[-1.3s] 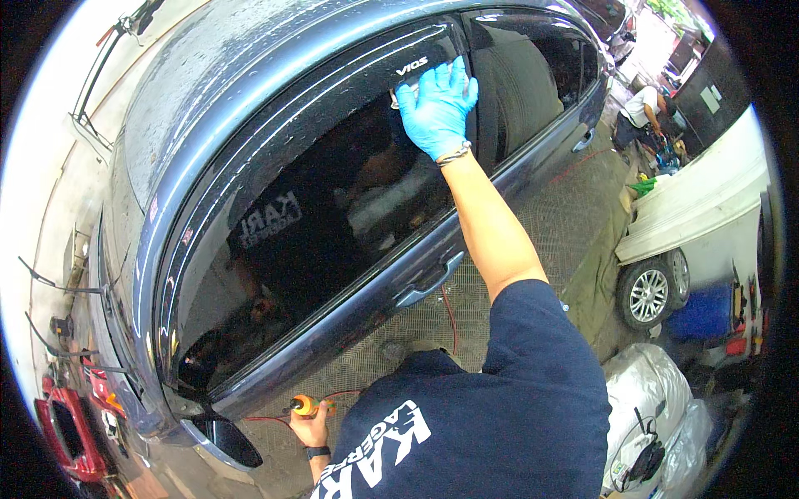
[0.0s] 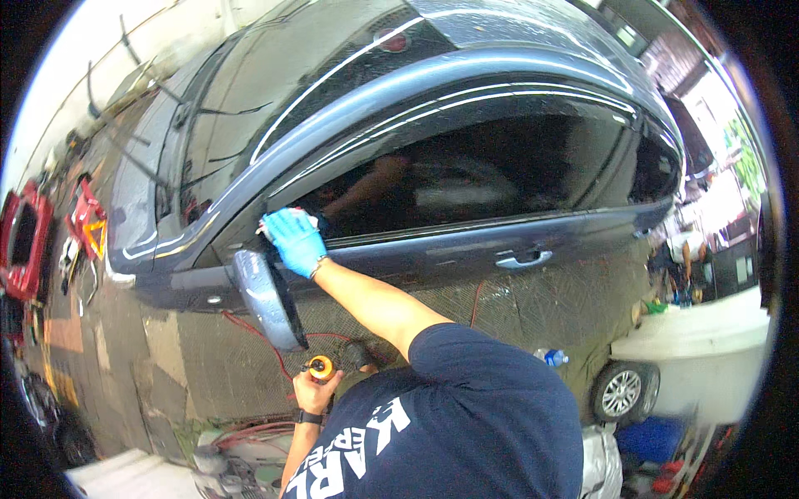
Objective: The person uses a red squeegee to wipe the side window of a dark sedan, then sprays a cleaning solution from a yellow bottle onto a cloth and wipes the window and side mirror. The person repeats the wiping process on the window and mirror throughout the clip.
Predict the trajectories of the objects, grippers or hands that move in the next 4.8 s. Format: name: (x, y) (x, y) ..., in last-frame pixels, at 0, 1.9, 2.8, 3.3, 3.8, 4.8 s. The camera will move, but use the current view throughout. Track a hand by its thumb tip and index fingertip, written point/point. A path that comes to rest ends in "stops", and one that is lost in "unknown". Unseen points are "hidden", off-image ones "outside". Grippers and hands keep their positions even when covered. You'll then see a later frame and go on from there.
pink patterned cloth: (285, 230) (439, 274) (584, 140) (440, 148) (602, 133) (427, 217)
yellow bottle with black cap: (320, 368) (420, 324) (365, 318) (345, 327) (350, 328) (338, 344)
left hand: (342, 372)/(325, 373) (437, 325)/(411, 319) (386, 327)/(369, 319) (367, 335)/(351, 328) (368, 339)/(352, 333) (360, 355)/(340, 348)
right hand: (277, 237)/(269, 223) (453, 255)/(427, 255) (565, 121)/(583, 121) (421, 156)/(426, 156) (585, 120)/(592, 124) (416, 218)/(435, 201)

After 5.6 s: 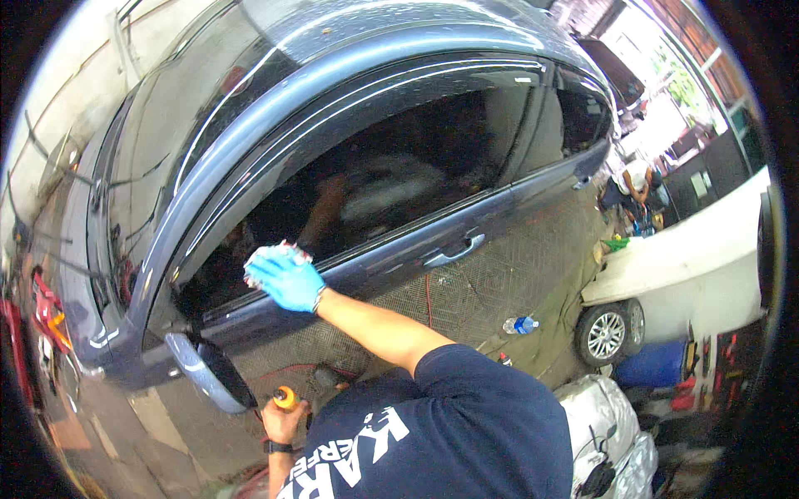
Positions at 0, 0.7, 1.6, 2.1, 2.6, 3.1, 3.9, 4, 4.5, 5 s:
pink patterned cloth: (276, 264) (331, 183) (252, 286) (256, 291) (462, 202) (353, 223) (473, 184) (466, 188) (523, 105) (520, 135)
yellow bottle with black cap: (286, 399) (291, 415) (285, 413) (289, 402) (292, 396) (287, 366) (301, 345) (304, 346) (310, 345) (302, 359)
left hand: (305, 403)/(290, 401) (304, 421)/(290, 416) (297, 419)/(284, 411) (304, 410)/(289, 409) (309, 401)/(293, 399) (308, 374)/(294, 369) (319, 350)/(308, 345) (323, 350)/(311, 346) (327, 352)/(316, 348) (322, 360)/(306, 358)
right hand: (263, 283)/(255, 264) (299, 183)/(315, 154) (253, 303)/(237, 294) (249, 310)/(239, 295) (450, 203)/(466, 191) (331, 226)/(355, 205) (471, 170)/(490, 179) (461, 176)/(484, 181) (524, 90)/(540, 93) (522, 123)/(531, 126)

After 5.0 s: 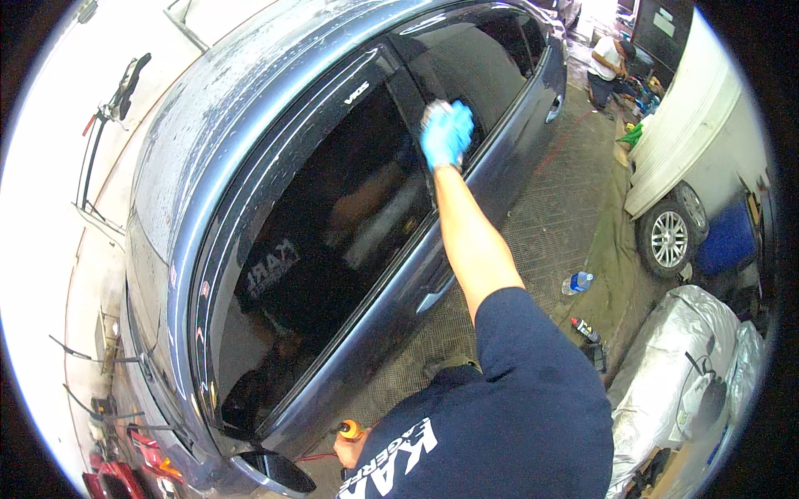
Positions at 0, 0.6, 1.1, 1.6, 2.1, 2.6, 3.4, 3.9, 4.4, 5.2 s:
pink patterned cloth: (443, 122) (458, 177) (390, 120) (402, 95) (406, 96) (371, 125) (384, 114) (283, 244) (395, 105) (244, 360)
yellow bottle with black cap: (351, 432) (355, 413) (352, 421) (349, 437) (346, 443) (341, 439) (337, 442) (334, 435) (339, 439) (338, 451)
left hand: (367, 427)/(355, 428) (374, 414)/(361, 414) (371, 424)/(357, 422) (367, 439)/(354, 437) (363, 444)/(350, 443) (358, 440)/(347, 440) (355, 442)/(342, 443) (353, 435)/(342, 434) (357, 439)/(345, 439) (355, 451)/(346, 451)
right hand: (434, 110)/(452, 103) (456, 162)/(471, 162) (366, 133)/(375, 103) (378, 99)/(402, 79) (377, 103)/(396, 86) (340, 135)/(365, 110) (351, 125)/(371, 106) (265, 265)/(282, 243) (367, 105)/(394, 79) (232, 383)/(222, 365)

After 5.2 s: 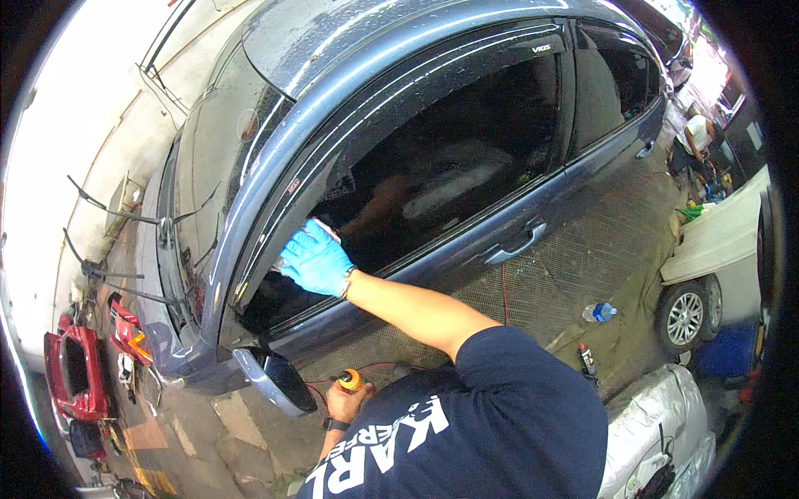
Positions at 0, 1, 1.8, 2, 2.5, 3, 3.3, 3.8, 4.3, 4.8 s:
pink patterned cloth: (310, 246) (304, 268) (439, 151) (487, 130) (412, 322) (412, 322) (414, 317) (419, 317) (432, 316) (459, 131)
yellow bottle with black cap: (351, 382) (354, 414) (367, 393) (372, 382) (398, 369) (409, 372) (407, 370) (404, 367) (395, 350) (370, 360)
left hand: (370, 386)/(358, 384) (368, 418)/(355, 417) (380, 401)/(367, 396) (386, 391)/(370, 383) (414, 368)/(394, 365) (425, 367)/(401, 368) (423, 367)/(401, 365) (421, 363)/(399, 363) (409, 352)/(392, 347) (388, 362)/(374, 358)
right hand: (284, 268)/(281, 244) (270, 287)/(281, 262) (409, 160)/(424, 124) (486, 135)/(487, 114) (413, 293)/(392, 303) (412, 299)/(391, 309) (416, 293)/(394, 301) (424, 293)/(400, 299) (442, 285)/(419, 286) (432, 136)/(444, 120)

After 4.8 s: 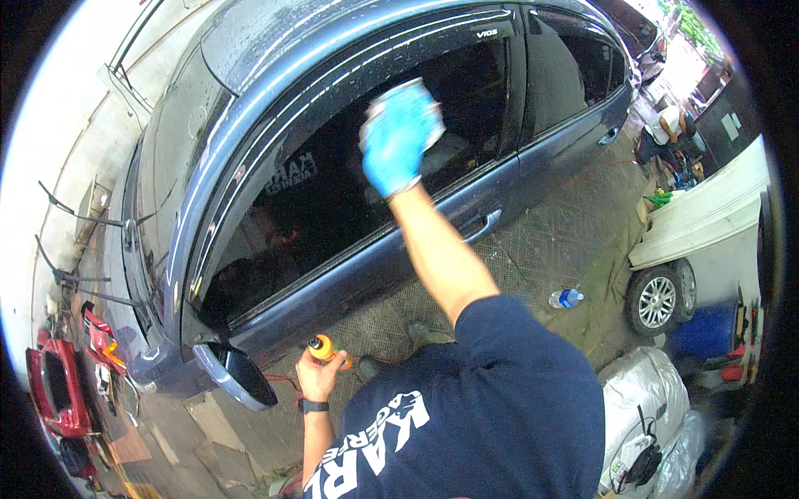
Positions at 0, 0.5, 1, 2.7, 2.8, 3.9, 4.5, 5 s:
pink patterned cloth: (401, 117) (430, 92) (479, 140) (240, 317) (251, 312) (433, 155) (480, 107) (490, 64)
yellow bottle with black cap: (325, 351) (319, 363) (324, 367) (305, 408) (308, 404) (333, 353) (344, 338) (344, 330)
left hand: (342, 353)/(329, 349) (338, 365)/(325, 363) (344, 370)/(331, 370) (321, 412)/(310, 407) (322, 410)/(311, 405) (350, 360)/(336, 358) (364, 343)/(350, 343) (363, 336)/(351, 338)
right hand: (373, 124)/(386, 107) (408, 97)/(420, 84) (465, 136)/(494, 124) (241, 330)/(226, 318) (250, 327)/(234, 317) (407, 156)/(422, 138) (464, 115)/(487, 94) (467, 61)/(489, 48)

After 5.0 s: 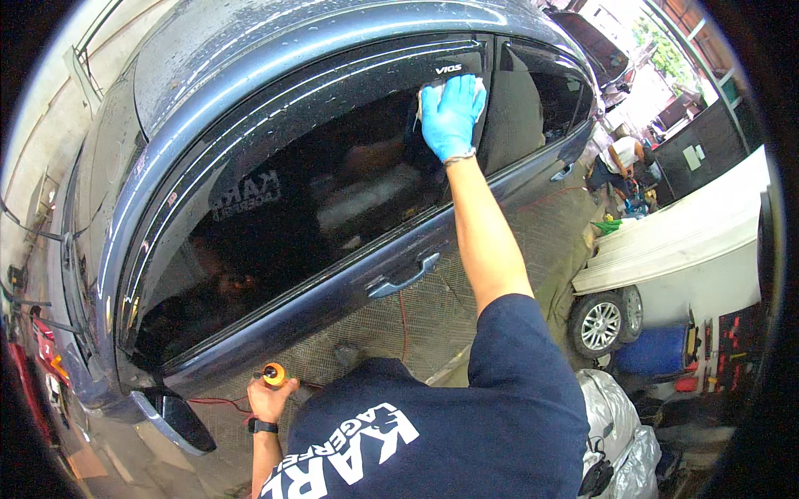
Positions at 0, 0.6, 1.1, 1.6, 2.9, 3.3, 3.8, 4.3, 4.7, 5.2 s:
pink patterned cloth: (449, 100) (459, 100) (470, 93) (321, 161) (282, 181) (458, 94) (368, 138) (164, 329) (176, 357) (270, 310)
yellow bottle with black cap: (275, 375) (275, 384) (269, 397) (260, 412) (258, 401) (266, 380) (258, 393) (248, 419) (254, 424) (258, 411)
left hand: (293, 382)/(282, 382) (292, 391)/(278, 388) (286, 403)/(273, 402) (275, 419)/(266, 415) (271, 409)/(259, 404) (282, 389)/(271, 385) (274, 403)/(261, 397) (262, 427)/(249, 420) (266, 431)/(252, 420) (272, 419)/(258, 411)
right hand: (424, 94)/(451, 80) (436, 101)/(450, 85) (447, 76)/(461, 55) (288, 165)/(309, 138) (249, 195)/(277, 177) (436, 82)/(458, 74) (337, 139)/(374, 109) (160, 352)/(148, 335) (181, 376)/(159, 358) (268, 332)/(248, 318)

